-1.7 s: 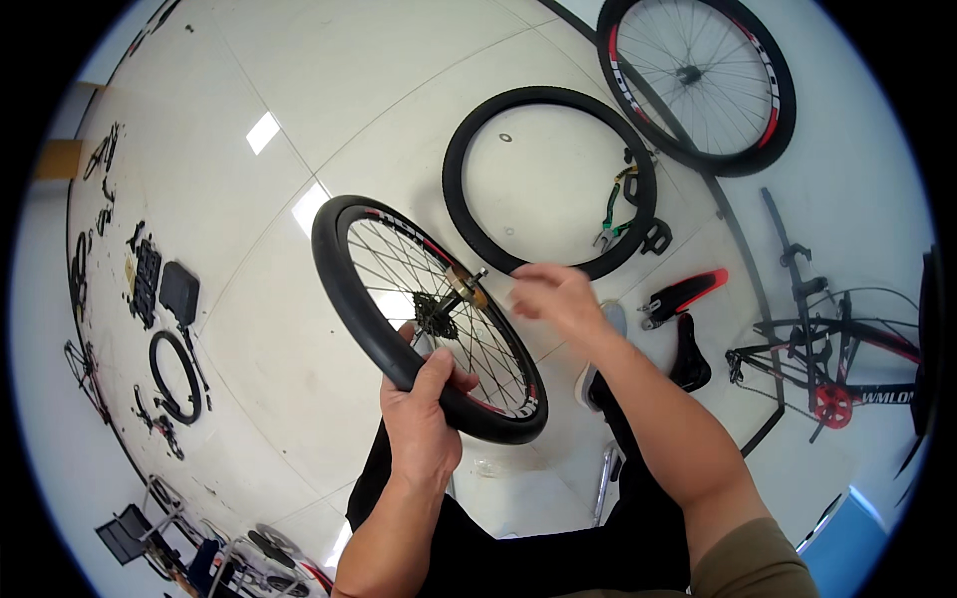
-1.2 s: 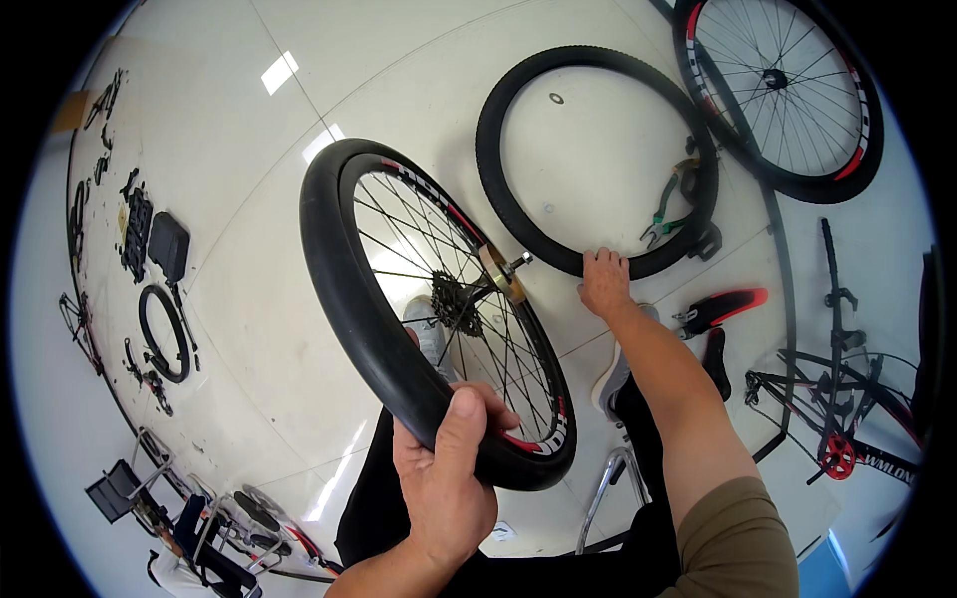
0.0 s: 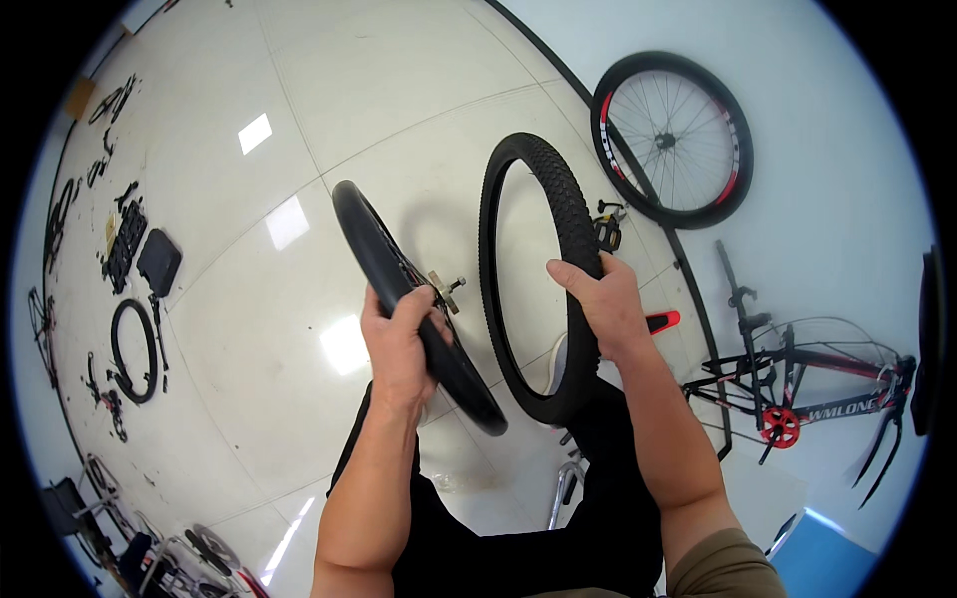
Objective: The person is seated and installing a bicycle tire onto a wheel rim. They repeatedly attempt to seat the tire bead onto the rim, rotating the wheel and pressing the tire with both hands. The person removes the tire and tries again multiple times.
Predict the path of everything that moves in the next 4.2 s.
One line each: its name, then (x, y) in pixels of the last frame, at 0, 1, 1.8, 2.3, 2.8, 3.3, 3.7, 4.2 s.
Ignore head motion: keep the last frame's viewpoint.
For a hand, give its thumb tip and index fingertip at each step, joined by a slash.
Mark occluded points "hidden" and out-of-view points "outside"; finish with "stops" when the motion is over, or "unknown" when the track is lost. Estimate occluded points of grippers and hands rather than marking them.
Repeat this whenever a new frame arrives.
spoked rear wheel with inner tube: (416, 306) (487, 276) (516, 272) (545, 266) (536, 269) (533, 268) (536, 268) (506, 273)
left hand: (426, 287)/(416, 289) (484, 315)/(476, 263) (534, 296)/(520, 273) (607, 314)/(549, 253) (610, 294)/(563, 241) (607, 276)/(553, 225) (598, 286)/(551, 237) (532, 302)/(481, 264)
right hand: (554, 264)/(561, 273) (543, 280)/(546, 280) (551, 281)/(551, 280) (589, 273)/(584, 271) (609, 258)/(592, 261) (606, 253)/(588, 257) (603, 252)/(588, 256) (536, 277)/(537, 280)

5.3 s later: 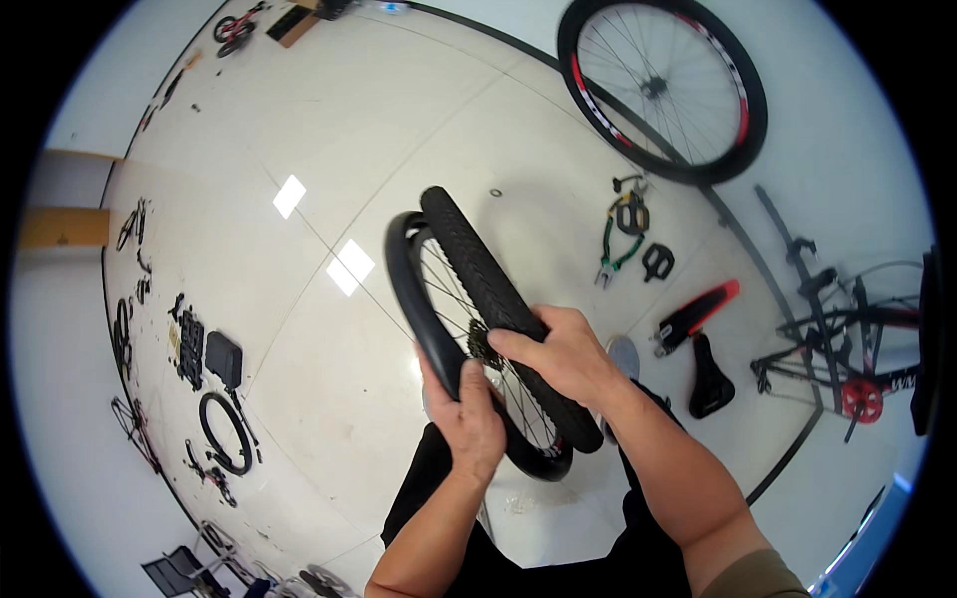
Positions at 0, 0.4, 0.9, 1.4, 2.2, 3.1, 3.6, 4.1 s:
black knobby bicycle tire: (508, 318) (499, 323) (516, 316) (502, 328) (476, 335) stops
left hand: (472, 363)/(427, 334) (467, 356)/(445, 326) (476, 354)/(469, 326) (477, 352)/(445, 321) (358, 349)/(390, 332) (339, 354)/(371, 331) (353, 352)/(387, 335) (353, 350)/(388, 334)
right hand: (496, 339)/(504, 340) (497, 351)/(500, 337) (539, 329)/(524, 317) (513, 344)/(501, 329) (433, 452)/(453, 382) (423, 459)/(458, 414) (429, 459)/(461, 414) (431, 460)/(463, 413)

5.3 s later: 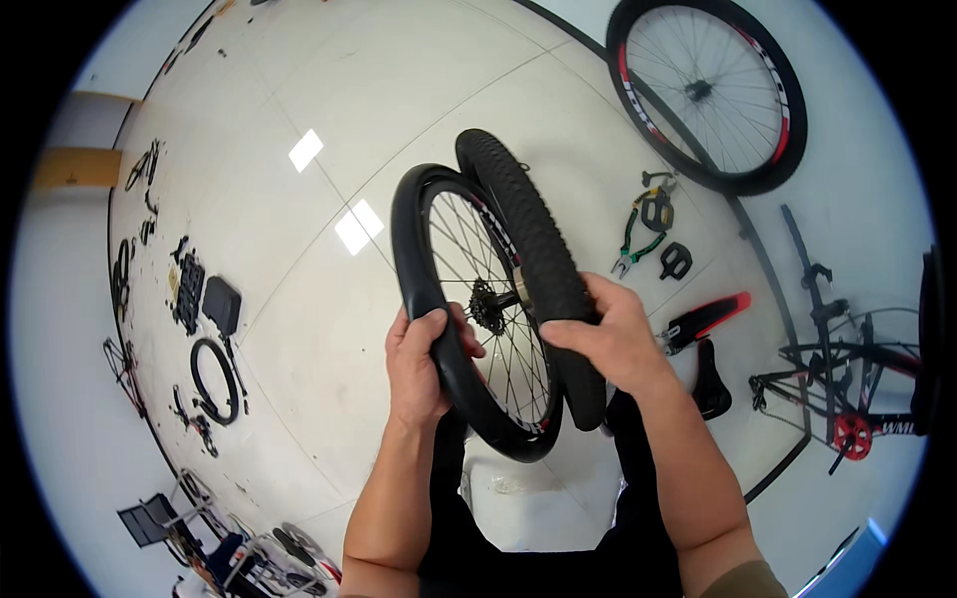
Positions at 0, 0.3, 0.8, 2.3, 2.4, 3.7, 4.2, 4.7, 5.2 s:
spoked rear wheel with inner tube: (478, 306) (481, 307) (489, 303) (564, 311) (562, 311) (599, 301) stops
black knobby bicycle tire: (532, 278) (537, 277) (538, 278) (572, 300) (570, 301) (608, 292) stops
left hand: (436, 311)/(451, 309) (467, 309)/(482, 314) (488, 312)/(500, 314) (485, 319)/(478, 317) (505, 356)/(501, 357) (551, 385)/(570, 392) (537, 385)/(572, 391) (543, 383)/(564, 397) (547, 378)/(570, 383)
right hand: (548, 327)/(547, 292) (566, 312)/(559, 284) (569, 329)/(556, 303) (606, 248)/(601, 251) (605, 244)/(599, 248) (647, 214)/(611, 233) (635, 222)/(609, 245) (641, 216)/(608, 239) (634, 231)/(613, 251)

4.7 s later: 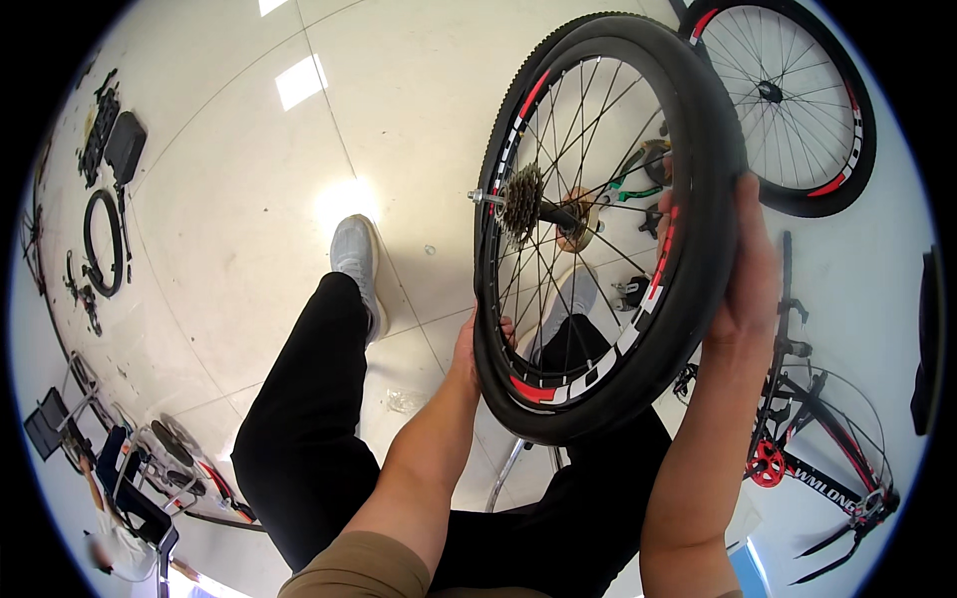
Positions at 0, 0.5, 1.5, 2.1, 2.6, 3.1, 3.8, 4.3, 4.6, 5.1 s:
spoked rear wheel with inner tube: (598, 224) (597, 223) (592, 224) (607, 246) (506, 268) (500, 249) (496, 249) (521, 208) (518, 196) (507, 197)
black knobby bicycle tire: (612, 221) (614, 221) (608, 222) (644, 249) (508, 258) (509, 242) (499, 244) (522, 195) (526, 191) (507, 188)
left hand: (473, 295)/(493, 319) (478, 290)/(503, 304) (477, 285)/(486, 298) (430, 253)/(421, 246) (333, 61)/(426, 98) (394, 96)/(433, 108) (363, 93)/(417, 117) (367, 103)/(423, 101) (397, 102)/(428, 84) (364, 111)/(396, 87)
right hand: (745, 169)/(678, 167) (729, 179)/(682, 184) (724, 190)/(672, 202) (672, 178)/(622, 178) (380, 331)/(438, 277) (404, 313)/(440, 241) (376, 323)/(424, 248) (375, 364)/(436, 281) (396, 348)/(456, 271) (421, 292)/(448, 256)

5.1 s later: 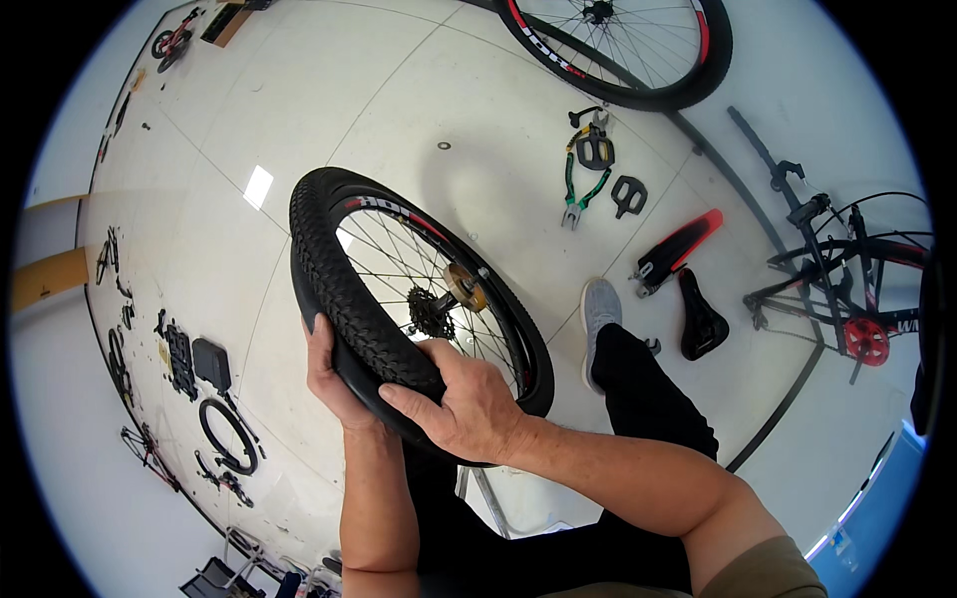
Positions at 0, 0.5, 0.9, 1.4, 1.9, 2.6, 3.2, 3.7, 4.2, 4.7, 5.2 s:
spoked rear wheel with inner tube: (425, 311) (426, 315) (427, 314) (433, 315) (430, 322) (429, 345) (426, 345) (428, 345) (428, 346) (436, 312) (468, 326)
black knobby bicycle tire: (422, 306) (423, 311) (427, 307) (429, 312) (427, 317) (423, 346) (422, 344) (422, 344) (425, 340) (431, 308) (456, 326)
left hand: (325, 320)/(336, 292) (331, 321)/(330, 295) (339, 322)/(330, 296) (338, 326)/(331, 302) (327, 344)/(367, 323) (285, 307)/(334, 307) (297, 310)/(335, 316) (299, 314)/(341, 317) (325, 331)/(364, 331) (424, 388)/(433, 355) (515, 457)/(459, 395)
right hand: (386, 393)/(419, 361) (395, 382)/(423, 358) (387, 367)/(417, 335) (391, 383)/(423, 348) (405, 433)/(413, 367) (437, 474)/(441, 421) (439, 475)/(440, 424) (447, 477)/(444, 426) (450, 464)/(455, 403) (442, 279)/(440, 281) (389, 399)/(415, 304)

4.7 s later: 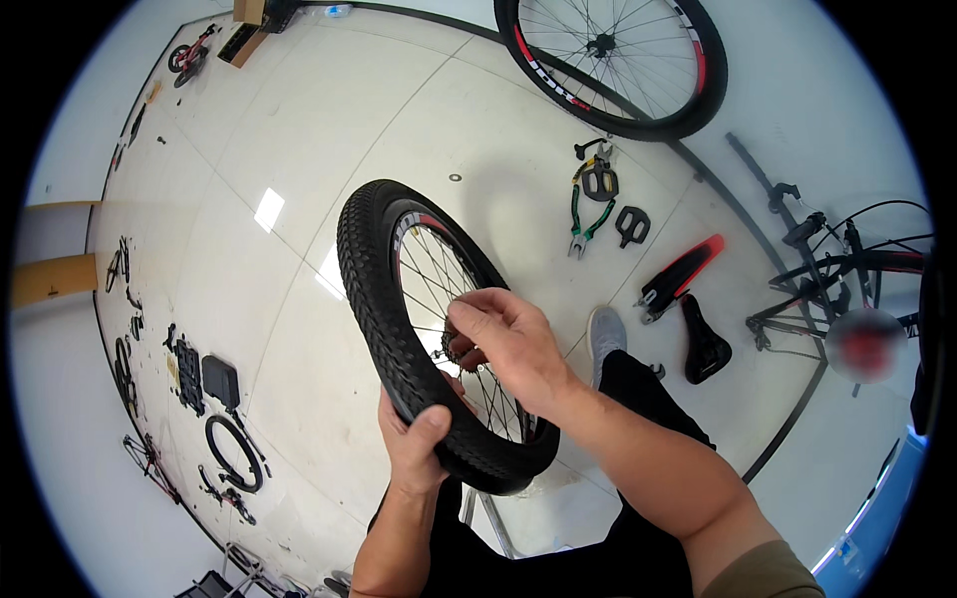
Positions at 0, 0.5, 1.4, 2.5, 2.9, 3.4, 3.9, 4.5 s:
spoked rear wheel with inner tube: (452, 338) (480, 351) (492, 372) (494, 371) (493, 371) (465, 397) (467, 395) (471, 378)
black knobby bicycle tire: (447, 333) (469, 351) (479, 375) (478, 368) (474, 367) (516, 332) (595, 285) (651, 121)
left hand: (440, 407)/(448, 379) (523, 477)/(469, 418) (394, 319)/(374, 302) (362, 387)/(409, 360) (400, 405)/(444, 383) (458, 433)/(441, 399) (453, 410)/(451, 383) (453, 386)/(459, 369)
right hand: (457, 307)/(455, 308) (406, 417)/(431, 330) (417, 387)/(405, 363) (422, 371)/(408, 364) (397, 424)/(427, 361) (470, 329)/(485, 321) (619, 254)/(614, 215) (695, 88)/(698, 80)

